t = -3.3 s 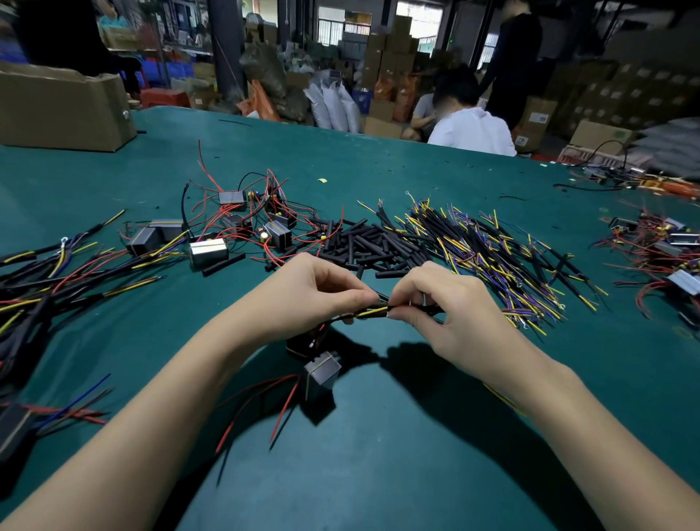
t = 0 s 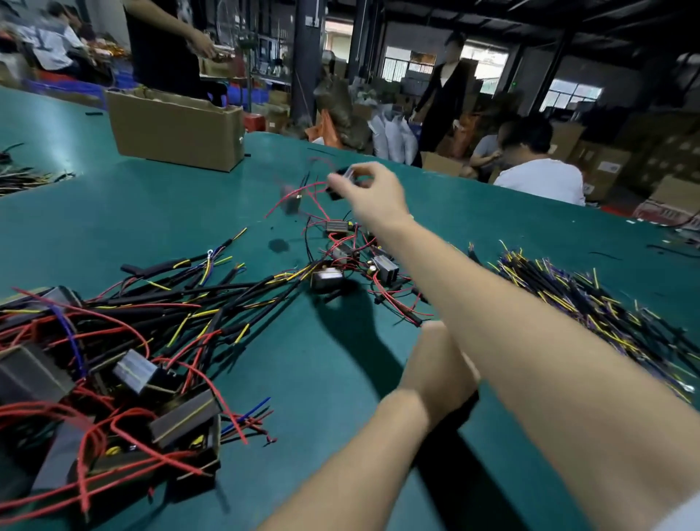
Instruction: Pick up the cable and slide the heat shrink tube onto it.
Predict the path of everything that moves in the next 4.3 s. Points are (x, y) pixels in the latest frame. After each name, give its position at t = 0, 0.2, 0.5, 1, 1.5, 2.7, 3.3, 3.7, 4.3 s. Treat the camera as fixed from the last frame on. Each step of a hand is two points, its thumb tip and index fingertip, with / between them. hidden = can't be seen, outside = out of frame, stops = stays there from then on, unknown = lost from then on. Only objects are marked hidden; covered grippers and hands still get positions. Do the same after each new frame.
dark metal module with red and black leads: (341, 182) (422, 151) (462, 282) (459, 335) (473, 362) (448, 373) (433, 373) (432, 371) (436, 385)
small grey module with tangled red leads: (291, 199) (392, 130) hidden hidden hidden hidden hidden hidden hidden
right hand: (328, 176)/(343, 175) (420, 151)/(427, 143) (464, 298)/(460, 268) (484, 314)/(485, 304) (508, 297)/(506, 295) (494, 315)/(489, 315) (481, 329)/(482, 333) (497, 324)/(492, 320) (486, 325)/(494, 338)

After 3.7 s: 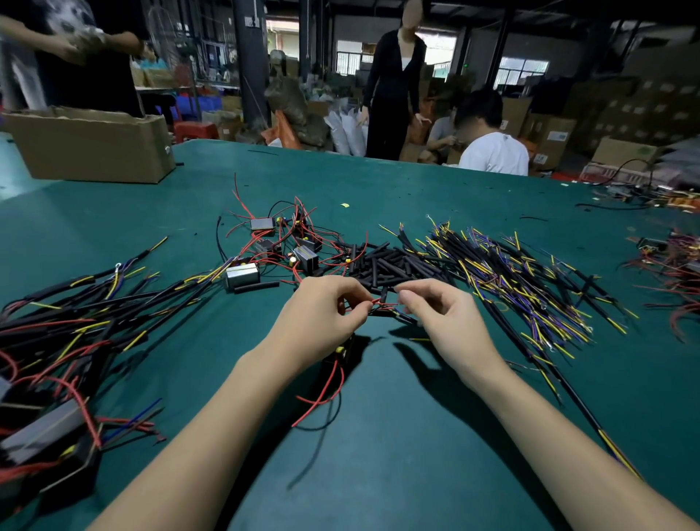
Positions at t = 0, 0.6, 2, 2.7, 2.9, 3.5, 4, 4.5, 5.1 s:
dark metal module with red and black leads: (341, 348) (348, 361) (351, 349) (344, 345) (345, 345) (347, 350) (349, 348) hidden hidden
short black heat shrink tube: hidden hidden (432, 309) (431, 304) (434, 304) (435, 307) (405, 285) (394, 290) (380, 305)
left hand: (370, 302)/(375, 304) (378, 307)/(382, 307) (369, 294)/(368, 297) (358, 287)/(364, 286) (363, 292)/(371, 290) (367, 297)/(371, 297) (375, 306)/(380, 304) (377, 305)/(382, 302) (391, 312)/(384, 300)
right hand: (401, 294)/(394, 291) (393, 297)/(398, 308) (441, 300)/(444, 288) (437, 298)/(434, 293) (440, 298)/(437, 296) (443, 306)/(437, 302) (418, 279)/(414, 265) (402, 282)/(399, 287) (384, 299)/(382, 306)

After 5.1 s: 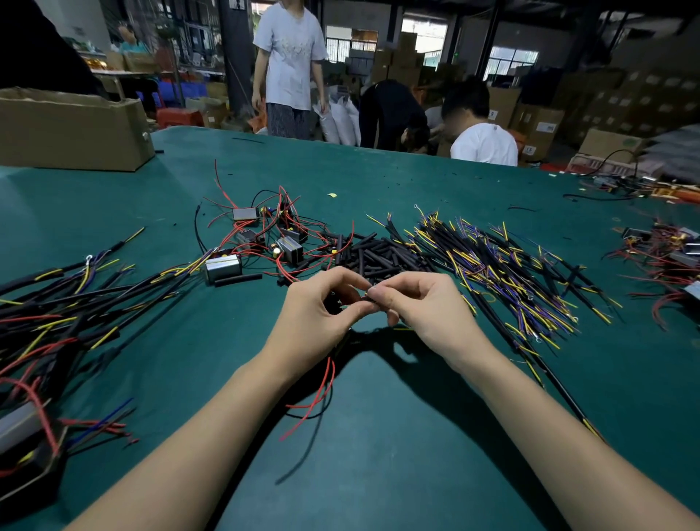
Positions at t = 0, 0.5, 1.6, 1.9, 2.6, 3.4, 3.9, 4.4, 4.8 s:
short black heat shrink tube: (365, 296) (365, 294) (356, 293) (357, 292) hidden hidden hidden (351, 288) (350, 291)
short black heat shrink tube: hidden hidden (423, 301) (420, 280) (386, 277) (374, 287) (363, 295) (370, 298) hidden
left hand: (376, 302)/(369, 290) (360, 304)/(352, 302) (361, 293)/(373, 293) (362, 293)/(371, 292) (359, 289)/(368, 283) (367, 293)/(366, 286) (363, 289)/(357, 291) (365, 294)/(377, 297) (371, 295)/(363, 306)
right hand: (370, 289)/(367, 296) (377, 283)/(378, 285) (429, 297)/(425, 298) (420, 278)/(414, 277) (391, 273)/(388, 257) (381, 279)/(377, 278) (359, 303)/(359, 296) (378, 291)/(382, 299) (485, 208)/(476, 226)

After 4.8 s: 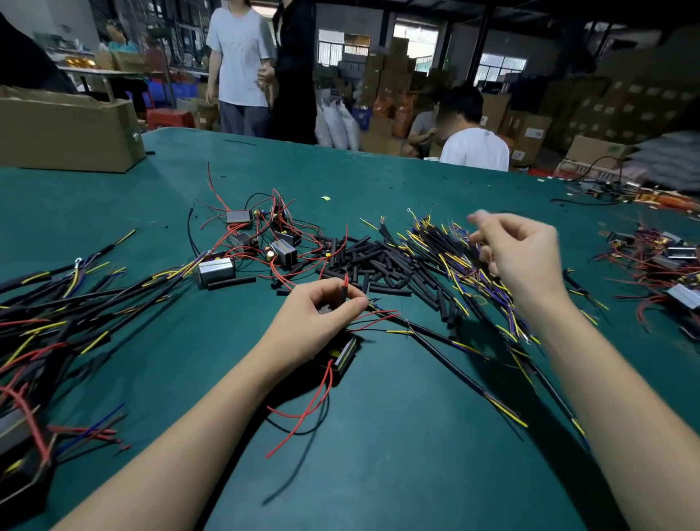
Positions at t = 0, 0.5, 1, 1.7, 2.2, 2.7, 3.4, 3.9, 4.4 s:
short black heat shrink tube: (343, 293) (342, 292) (342, 293) (339, 291) (342, 293) (344, 292) (310, 288) (314, 290) (321, 296)
black cable with yellow and purple wires: hidden hidden (466, 266) (408, 260) (430, 269) (431, 270) (417, 321) (415, 322) (464, 347)
left hand: (365, 297)/(356, 308) (363, 294)/(356, 307) (362, 295)/(364, 302) (363, 293)/(363, 303) (364, 293)/(364, 303) (365, 294)/(364, 304) (360, 282)/(361, 291) (357, 284)/(364, 299) (364, 292)/(373, 305)
right hand: (476, 212)/(467, 230) (455, 261)/(457, 266) (451, 251)/(449, 257) (438, 295)/(437, 304) (438, 302)/(433, 309) (438, 300)/(433, 305) (419, 322)/(417, 322) (369, 293)/(368, 276) (371, 294)/(371, 300)

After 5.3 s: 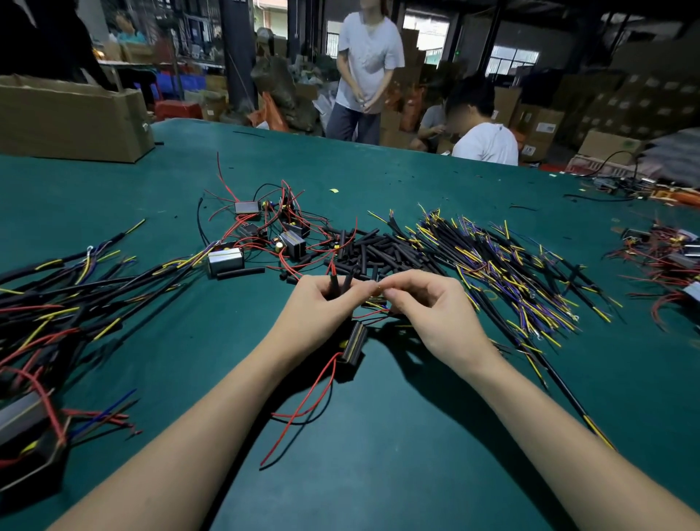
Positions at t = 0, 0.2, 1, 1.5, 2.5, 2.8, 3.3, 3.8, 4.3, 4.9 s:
dark metal module with red and black leads: (353, 344) (353, 342) (353, 343) (355, 344) (350, 367) (347, 363) (353, 366) (349, 362) (351, 364) (345, 366)
short black heat shrink tube: (334, 285) (332, 285) (351, 287) (352, 288) (353, 304) (351, 304) (360, 309) (353, 301) stops
black cable with yellow and purple wires: (489, 342) (487, 341) (407, 313) (408, 315) (466, 333) (485, 339) (490, 340) stops
left hand: (375, 280)/(382, 294) (375, 287)/(378, 294) (375, 286)/(378, 289) (376, 287)/(380, 288) (379, 302)/(375, 305) (380, 302)/(375, 307) (388, 304)/(369, 307) (380, 299)/(371, 311) (385, 308)/(379, 308) (383, 310)/(373, 317)
right hand: (385, 291)/(374, 289) (385, 291)/(380, 292) (388, 290)/(386, 294) (386, 286)/(384, 284) (386, 296)/(383, 298) (387, 296)/(385, 302) (384, 296)/(382, 303) (386, 300)/(384, 305) (384, 304)/(381, 312) (385, 306)/(388, 314)

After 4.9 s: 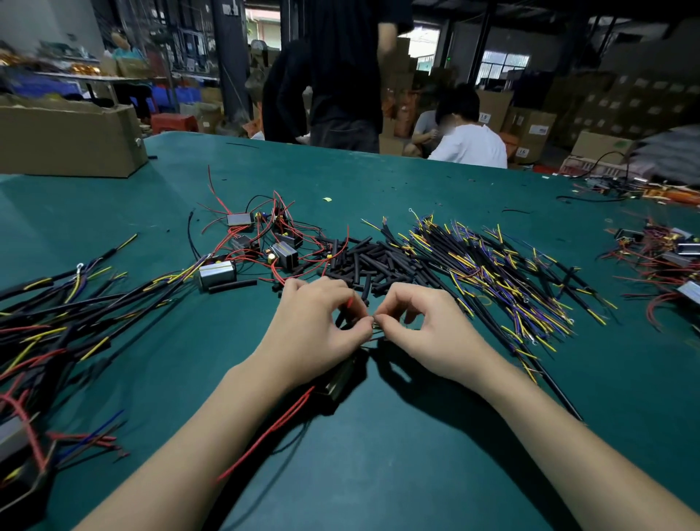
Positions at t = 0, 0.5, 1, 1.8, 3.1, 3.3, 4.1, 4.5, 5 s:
dark metal module with red and black leads: (337, 378) (334, 371) (336, 377) (331, 379) (322, 368) (324, 369) (320, 371) stops
short black heat shrink tube: (342, 316) (333, 306) (343, 316) hidden (334, 303) (334, 305) (329, 305) hidden hidden
black cable with yellow and purple wires: (486, 347) (482, 346) (494, 350) hidden (408, 324) (404, 325) (399, 323) stops
left hand: (374, 320)/(365, 327) (369, 305)/(367, 314) (375, 314)/(365, 324) (376, 323)/(371, 328) (369, 306)/(366, 314) (372, 306)/(369, 309) (375, 304)/(377, 305) (371, 307)/(368, 311) (369, 300)/(367, 307)
right hand: (377, 315)/(380, 323) (375, 306)/(374, 312) (376, 318)/(380, 324) (380, 318)/(385, 335) (370, 318)/(376, 337) (379, 304)/(369, 321) (377, 306)/(368, 310) (372, 303)/(368, 313) (379, 293)/(371, 300)

